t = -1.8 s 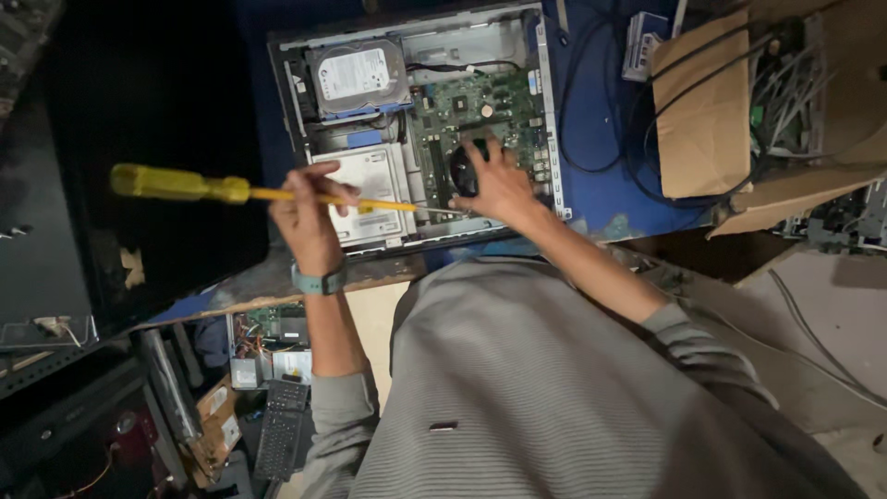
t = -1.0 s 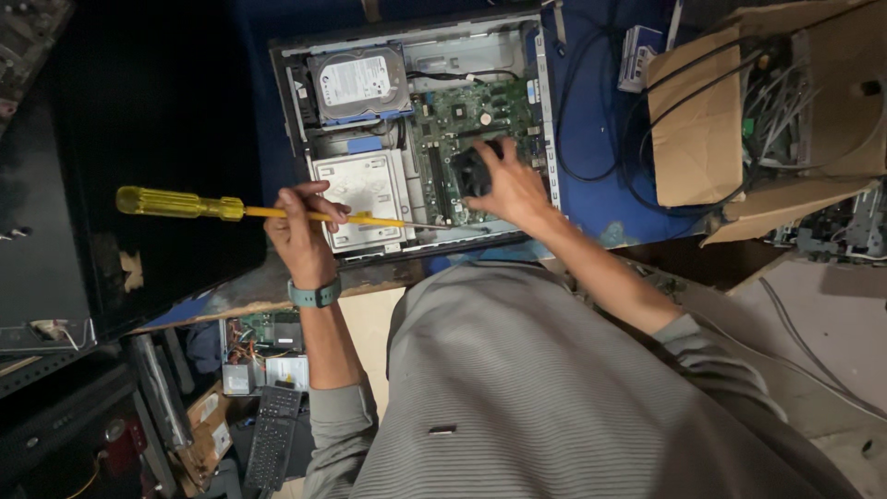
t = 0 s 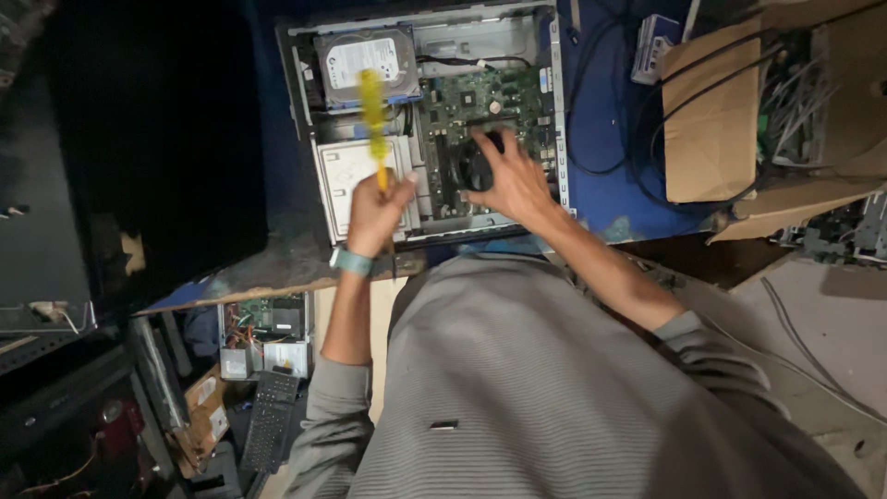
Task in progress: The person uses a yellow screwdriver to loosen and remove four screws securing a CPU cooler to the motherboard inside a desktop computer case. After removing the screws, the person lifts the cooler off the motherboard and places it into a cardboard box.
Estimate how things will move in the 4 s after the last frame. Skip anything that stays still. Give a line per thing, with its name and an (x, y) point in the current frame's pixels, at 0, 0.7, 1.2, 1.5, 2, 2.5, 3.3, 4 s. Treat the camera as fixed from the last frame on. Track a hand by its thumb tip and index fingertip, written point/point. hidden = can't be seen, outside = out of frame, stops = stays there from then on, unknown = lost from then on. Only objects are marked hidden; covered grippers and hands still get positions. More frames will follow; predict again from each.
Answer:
long yellow screwdriver: (381, 173) (336, 144) (342, 145) stops
left hand: (408, 176)/(392, 200) (340, 148)/(345, 123) (343, 143)/(348, 124) (342, 151)/(347, 135) (366, 152)/(358, 129) (484, 175)/(457, 140) (464, 171)/(455, 134) (456, 166)/(438, 132)
right hand: (468, 200)/(476, 129) (471, 208)/(482, 142) (469, 207)/(481, 139) (469, 207)/(481, 138) (469, 206)/(481, 137) (477, 205)/(488, 138) (513, 195)/(516, 187) (472, 214)/(470, 198)

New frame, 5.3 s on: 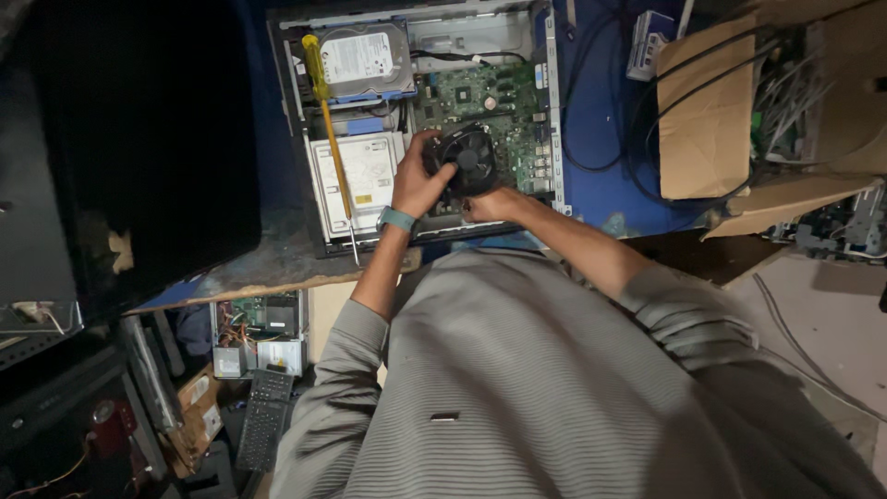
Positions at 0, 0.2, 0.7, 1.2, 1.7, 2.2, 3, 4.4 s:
CPU cooler with black fan and silver heatsink: (467, 159) (468, 160) (469, 159) (469, 158) (470, 160) (468, 161) (458, 151) (493, 156)
left hand: (451, 166)/(435, 131) (450, 166)/(434, 130) (452, 167)/(434, 133) (453, 166)/(435, 132) (451, 168)/(434, 134) (452, 171)/(435, 137) (442, 159)/(424, 126) (498, 223)/(446, 129)
right hand: (462, 221)/(462, 204) (462, 221)/(461, 206) (464, 219)/(467, 210) (464, 219)/(467, 208) (466, 219)/(468, 206) (466, 222)/(469, 213) (474, 220)/(473, 207) (484, 219)/(555, 128)

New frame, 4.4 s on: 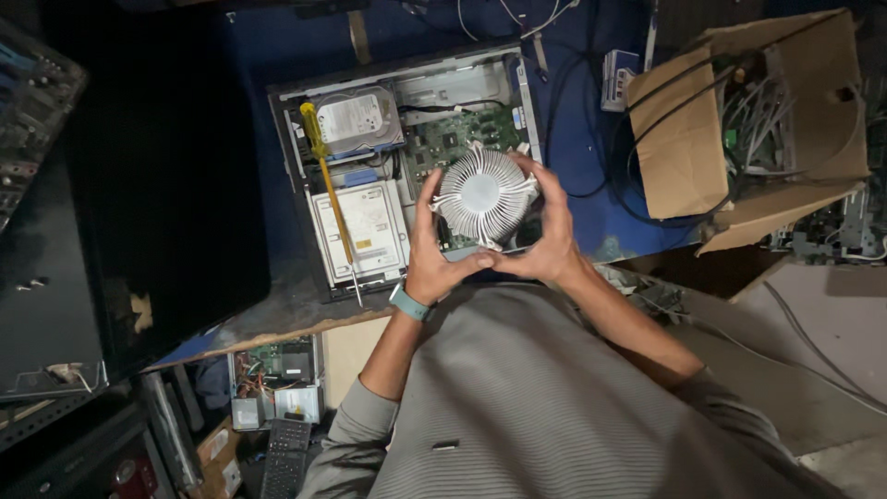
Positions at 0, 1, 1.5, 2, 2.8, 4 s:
CPU cooler with black fan and silver heatsink: (482, 194) (471, 207) (476, 221) (461, 199) (462, 182) (589, 108)
left hand: (493, 256)/(437, 173) (415, 195)/(486, 197) (416, 203)/(490, 214) (433, 210)/(419, 167) (432, 157)/(422, 137) (422, 228)/(432, 220)
right hand: (481, 254)/(535, 165) (522, 204)/(531, 142) (506, 227)/(490, 159) (499, 176)/(483, 176) (469, 232)/(476, 136) (561, 120)/(622, 86)

